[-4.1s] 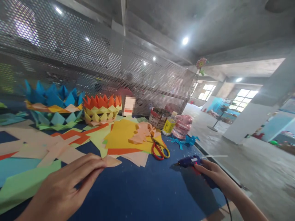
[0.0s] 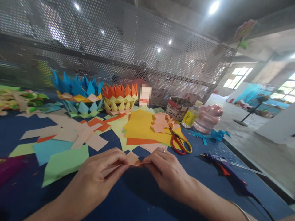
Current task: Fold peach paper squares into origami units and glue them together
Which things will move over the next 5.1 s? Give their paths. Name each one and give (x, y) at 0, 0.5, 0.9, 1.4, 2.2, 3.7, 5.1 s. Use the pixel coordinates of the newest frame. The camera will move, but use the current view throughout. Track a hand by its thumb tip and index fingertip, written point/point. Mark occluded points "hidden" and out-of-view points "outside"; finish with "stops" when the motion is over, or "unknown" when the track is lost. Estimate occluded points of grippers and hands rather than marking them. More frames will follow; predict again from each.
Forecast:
chain of peach origami units: (131, 159) (131, 160) (131, 161) (131, 161) (127, 179) (132, 176) (130, 159)
folded peach origami unit: (140, 164) (139, 166) (139, 166) (137, 165) (135, 179) (139, 175) (138, 161)
left hand: (129, 163)/(132, 167) (130, 163)/(131, 170) (129, 164)/(131, 170) (130, 165)/(133, 171) (132, 175)/(131, 180) (122, 169)/(129, 178) (120, 160)/(128, 161)
right hand: (145, 160)/(143, 168) (144, 165)/(141, 171) (143, 166)/(141, 171) (138, 172)/(139, 160) (136, 177)/(138, 183) (134, 178)/(136, 177) (142, 166)/(141, 169)

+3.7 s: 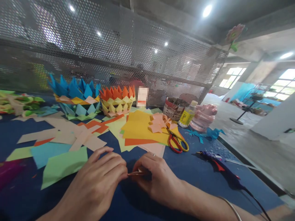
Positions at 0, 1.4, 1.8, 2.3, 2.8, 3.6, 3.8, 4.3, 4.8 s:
blue hot glue gun: (218, 161) (218, 161) (218, 161) (220, 163) (222, 164) (172, 149) (163, 156) (160, 159) (161, 159)
chain of peach origami units: (130, 174) (129, 158) (128, 155) (129, 157) (129, 159) (127, 155) (126, 154) (128, 156) (128, 156)
folded peach origami unit: (137, 173) (136, 160) hidden hidden hidden hidden hidden hidden hidden
left hand: (120, 167)/(127, 176) (118, 159)/(126, 160) (118, 155)/(123, 157) (120, 158)/(124, 158) (121, 161)/(124, 160) (115, 156)/(126, 155) (115, 154)/(128, 155) (116, 158)/(127, 158) (114, 161)/(129, 157)
right hand: (132, 177)/(134, 175) (140, 165)/(139, 167) (157, 158)/(151, 157) unknown

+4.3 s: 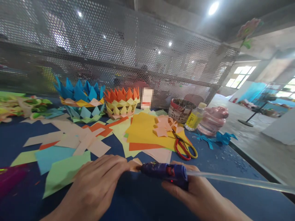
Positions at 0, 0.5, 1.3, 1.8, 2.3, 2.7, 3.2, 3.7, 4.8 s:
blue hot glue gun: (170, 173) (171, 173) (182, 170) (233, 163) (235, 167) (236, 171) stops
folded peach origami unit: hidden hidden hidden hidden hidden (161, 132) (159, 130) (160, 130) (143, 174)
left hand: (120, 168)/(132, 167) (118, 171)/(135, 167) (115, 165)/(126, 162) (119, 166)/(129, 163) (118, 166)/(129, 165) (121, 167)/(129, 165) (121, 166)/(128, 167) (121, 165)/(128, 167) (132, 172)/(132, 178)
right hand: (161, 181)/(163, 183) (162, 181)/(163, 182) (173, 177)/(173, 180) (234, 167)/(237, 177) unknown

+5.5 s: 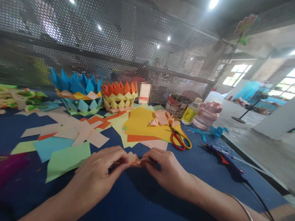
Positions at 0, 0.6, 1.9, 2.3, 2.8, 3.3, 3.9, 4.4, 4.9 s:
chain of peach origami units: (131, 159) (131, 160) (131, 175) (133, 178) (134, 180) (133, 174) (135, 176) (134, 174) (137, 166)
folded peach origami unit: (138, 163) (137, 164) (136, 174) (138, 178) (140, 180) (139, 173) (141, 175) (140, 174) (144, 168)
left hand: (128, 159)/(125, 167) (128, 159)/(125, 168) (132, 166)/(137, 169) (129, 168)/(132, 178) (127, 173)/(129, 188) (127, 165)/(125, 177) (128, 165)/(126, 177) (132, 170)/(134, 174) (125, 167)/(139, 167)
right hand: (144, 162)/(142, 168) (144, 163)/(142, 171) (141, 170)/(141, 179) (135, 175)/(137, 181) (136, 178)/(139, 185) (131, 186)/(135, 175) (142, 176)/(137, 177) (137, 176)/(136, 178) (140, 176)/(137, 165)

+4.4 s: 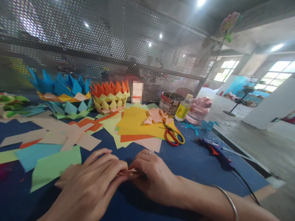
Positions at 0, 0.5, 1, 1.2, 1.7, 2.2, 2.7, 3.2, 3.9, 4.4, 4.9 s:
blue hot glue gun: (215, 149) (215, 149) (215, 149) (216, 146) (218, 140) (184, 124) (152, 140) (151, 143) (155, 144) (160, 144) (187, 139)
chain of peach origami units: (126, 173) (129, 165) (126, 159) (126, 159) (126, 159) (124, 156) (122, 154) (123, 154) (123, 153) stops
folded peach origami unit: (133, 173) (136, 166) hidden hidden hidden hidden hidden hidden hidden hidden hidden
left hand: (124, 169)/(126, 173) (116, 167)/(131, 165) (113, 164)/(121, 164) (114, 160)/(122, 163) (113, 159)/(122, 162) (113, 157)/(121, 159) (114, 154)/(122, 155) (114, 155)/(122, 157) (112, 155)/(121, 157) (111, 154)/(118, 156) (110, 154)/(116, 154)
right hand: (130, 175)/(130, 177) (134, 174)/(130, 164) (211, 147)/(211, 151) unknown

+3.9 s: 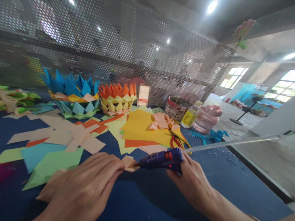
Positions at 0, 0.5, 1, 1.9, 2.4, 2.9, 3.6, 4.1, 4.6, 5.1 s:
blue hot glue gun: (167, 159) (172, 159) (206, 157) (227, 164) (229, 169) (234, 176) stops
folded peach origami unit: hidden hidden (155, 127) (155, 127) (154, 125) (154, 142) (159, 149) (156, 141) (143, 148) (135, 160)
left hand: (117, 165)/(126, 167) (116, 164)/(123, 167) (115, 164)/(122, 163) (115, 165)/(122, 163) (116, 165)/(122, 164) (119, 168)/(124, 168) (119, 169)/(122, 168) (121, 166)/(125, 169) (121, 161)/(119, 166) (122, 161)/(119, 168)
right hand: (173, 164)/(167, 157) (175, 163)/(170, 156) (196, 160)/(206, 160) (212, 158)/(214, 152) (151, 127)/(150, 121) (148, 136)/(146, 131) (150, 138)/(153, 145) (153, 138)/(156, 127) (145, 144)/(152, 146) (140, 153)/(141, 156)

